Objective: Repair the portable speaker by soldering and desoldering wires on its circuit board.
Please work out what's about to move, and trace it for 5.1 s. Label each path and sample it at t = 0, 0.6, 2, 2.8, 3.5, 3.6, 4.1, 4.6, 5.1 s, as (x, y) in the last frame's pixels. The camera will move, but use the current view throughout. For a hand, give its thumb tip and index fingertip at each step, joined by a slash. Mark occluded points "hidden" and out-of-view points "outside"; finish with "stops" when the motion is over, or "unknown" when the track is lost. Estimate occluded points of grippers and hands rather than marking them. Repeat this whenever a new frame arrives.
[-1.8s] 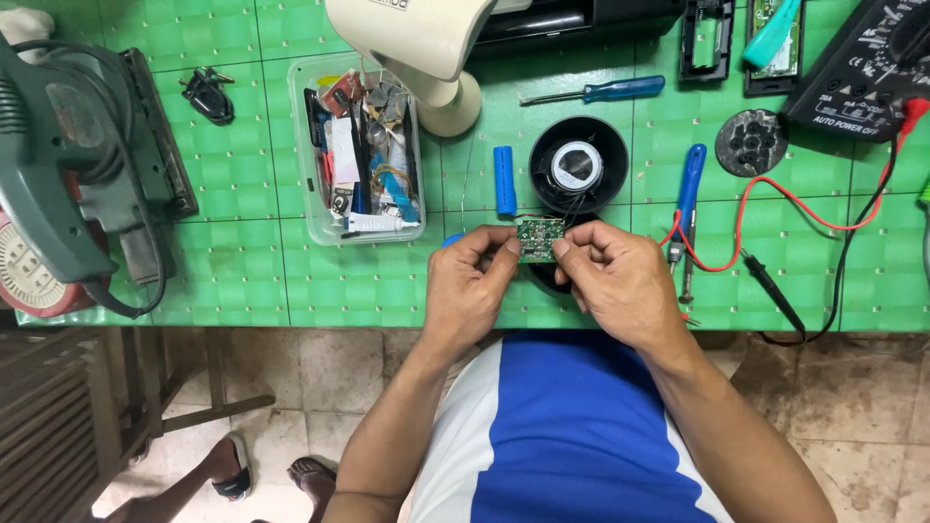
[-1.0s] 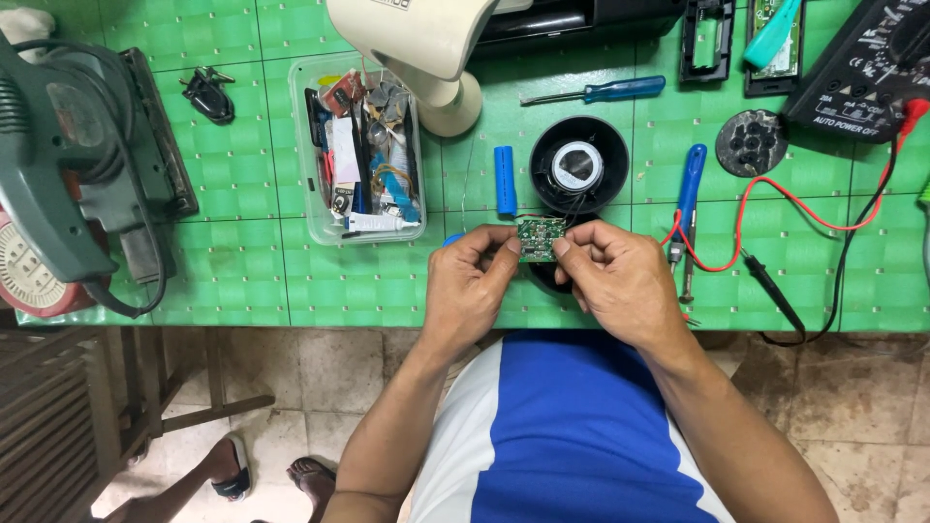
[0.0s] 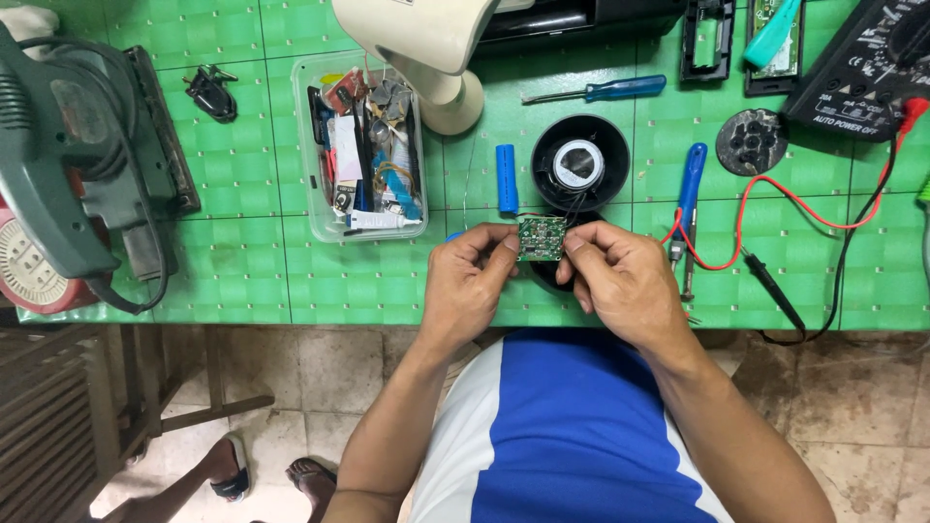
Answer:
left hand: (514, 238)/(526, 234) (515, 239)/(527, 235) (514, 237)/(527, 233) (515, 238)/(527, 233) (518, 240)/(528, 235) (518, 239)/(528, 234) (507, 232)/(518, 226) (497, 236)/(506, 211) (495, 240)/(503, 207)
right hand: (573, 241)/(554, 260) (573, 241)/(554, 253) (577, 244)/(555, 250) (576, 243)/(554, 249) (576, 249)/(556, 248) (576, 249)/(555, 246) (569, 256)/(545, 245) (566, 266)/(544, 250) (568, 273)/(545, 251)

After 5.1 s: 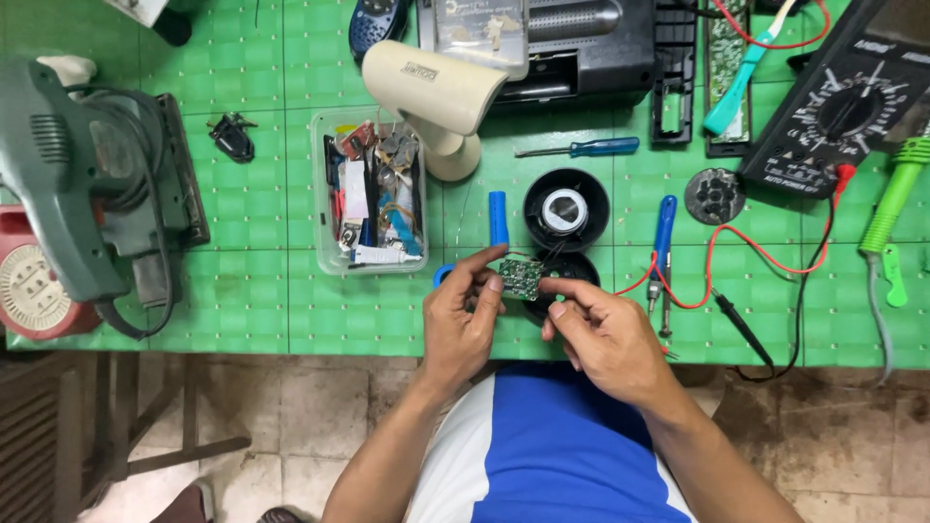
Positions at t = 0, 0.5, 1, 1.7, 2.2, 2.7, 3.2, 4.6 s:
left hand: (493, 276)/(501, 246) (494, 274)/(504, 248) (485, 273)/(498, 248) (479, 282)/(488, 265) (480, 281)/(489, 265) (479, 281)/(488, 264) (488, 280)/(496, 255) (476, 309)/(470, 299)
right hand: (559, 307)/(538, 287) (557, 308)/(536, 288) (558, 312)/(538, 291) (559, 323)/(539, 305) (555, 325)/(537, 304) (553, 325)/(536, 305) (556, 327)/(536, 307) outside/(920, 277)

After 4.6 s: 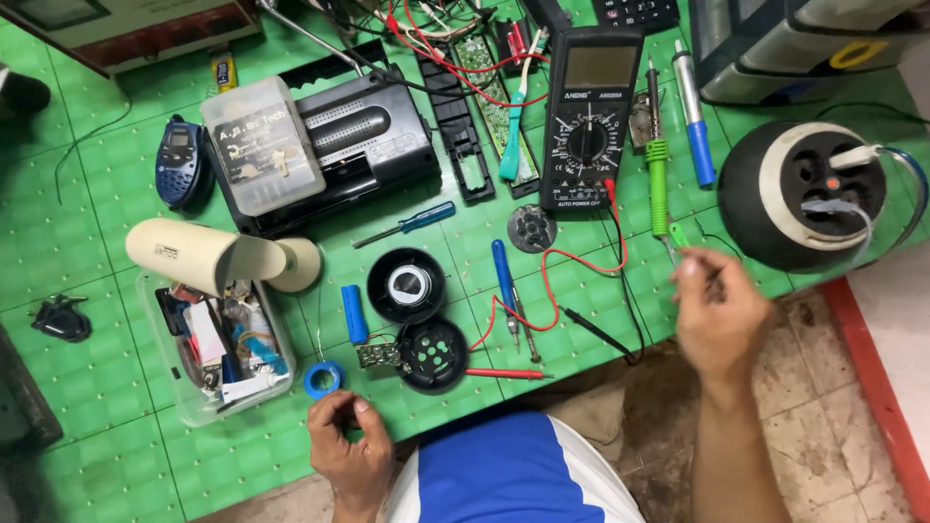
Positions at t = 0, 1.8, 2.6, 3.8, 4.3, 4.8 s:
green-handled soldering iron: (655, 154) (715, 272) (636, 299) (555, 330) stops
blue spool of solder wire: (323, 379) hidden (323, 422) (356, 373) stops
left hand: (358, 402)/(348, 395) (328, 363)/(322, 362) (325, 392)/(321, 393) (372, 339)/(372, 351) stops
right hand: (694, 260)/(686, 251) (742, 223)/(725, 248) (651, 315)/(648, 298) (576, 339)/(566, 325) stops

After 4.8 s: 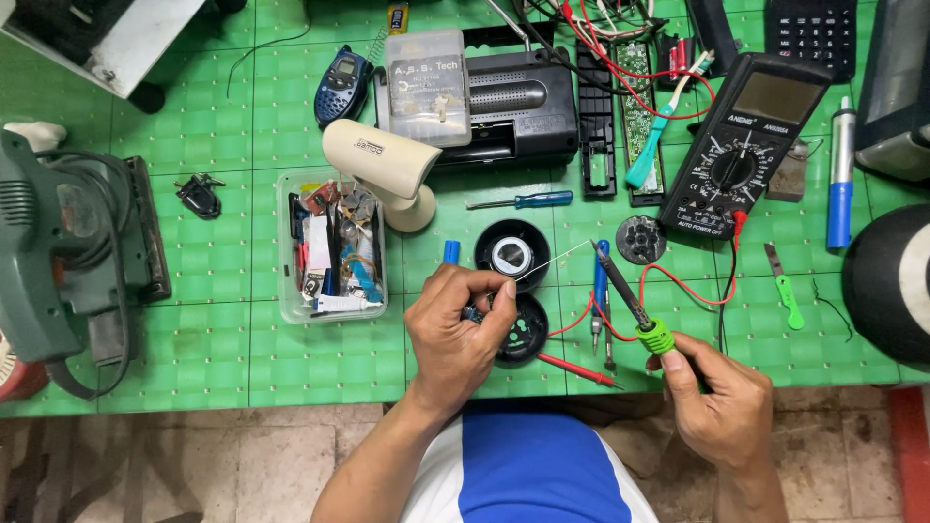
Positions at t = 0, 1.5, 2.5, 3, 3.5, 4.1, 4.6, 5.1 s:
green-handled soldering iron: (655, 338) (654, 345) (850, 333) hidden hidden (794, 339) (797, 335) (794, 300)
blue spool of solder wire: (471, 314) (474, 315) (395, 357) (387, 355) (379, 354) (373, 360) stops
left hand: (506, 282)/(506, 295) (509, 283)/(509, 296) (412, 337)/(412, 337) (401, 336)/(399, 338) (425, 353)/(405, 350) (789, 426)/(787, 399) (832, 410)/(796, 433) (814, 382)/(813, 363)
right hand: (672, 355)/(664, 340) (672, 358)/(654, 355) (835, 351)/(830, 356) (885, 373)/(858, 379) unknown

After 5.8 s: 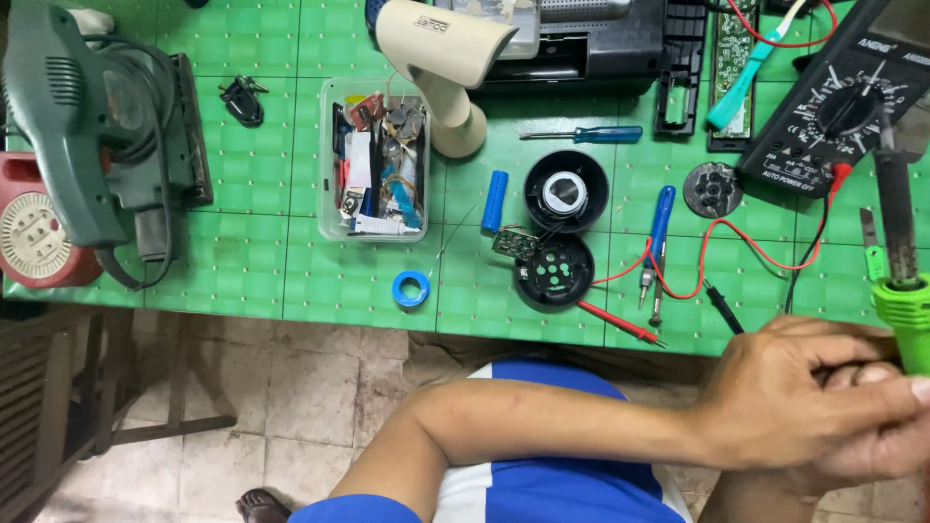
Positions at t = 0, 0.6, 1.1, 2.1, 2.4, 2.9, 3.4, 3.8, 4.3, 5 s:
small green circuit board: (516, 244) (518, 242) (528, 242) (503, 250) (510, 253) (517, 266) (514, 264) (509, 262) (511, 261) (528, 266)
green-handled soldering iron: (907, 305) (895, 301) (886, 298) (846, 299) (812, 308) (757, 308) (734, 320) (729, 320) (733, 322) (715, 328)
left hand: (911, 394)/(880, 380) (521, 246)/(520, 225) (523, 233)/(533, 218) (519, 232)/(530, 217) (521, 233)/(533, 214) (512, 250)/(546, 237) (521, 254)/(550, 228) (508, 259)/(550, 230) (511, 257)/(550, 224) (541, 274)/(561, 225)
right hand: (918, 411)/(896, 379) outside/(926, 391) (907, 372)/(894, 369) (886, 343)/(861, 332) (869, 340)/(850, 324) (822, 333)/(802, 321) (793, 342)/(779, 329) (789, 343)/(773, 329) (793, 344)/(776, 331) (767, 347)/(762, 328)

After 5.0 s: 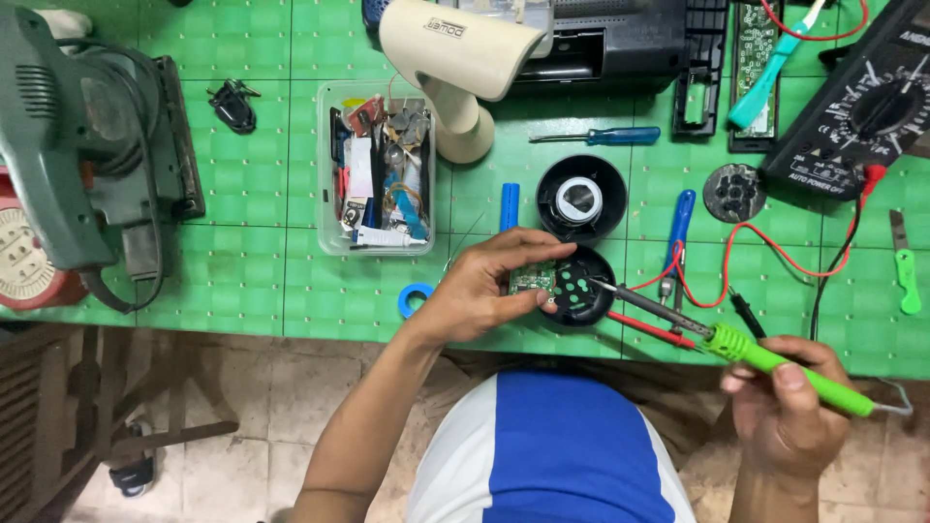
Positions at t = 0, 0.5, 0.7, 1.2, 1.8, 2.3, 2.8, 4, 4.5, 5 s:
green-handled soldering iron: (728, 343) (694, 334) (693, 331) (689, 332) stops
right hand: (785, 365)/(778, 344) (746, 360)/(738, 336) stops

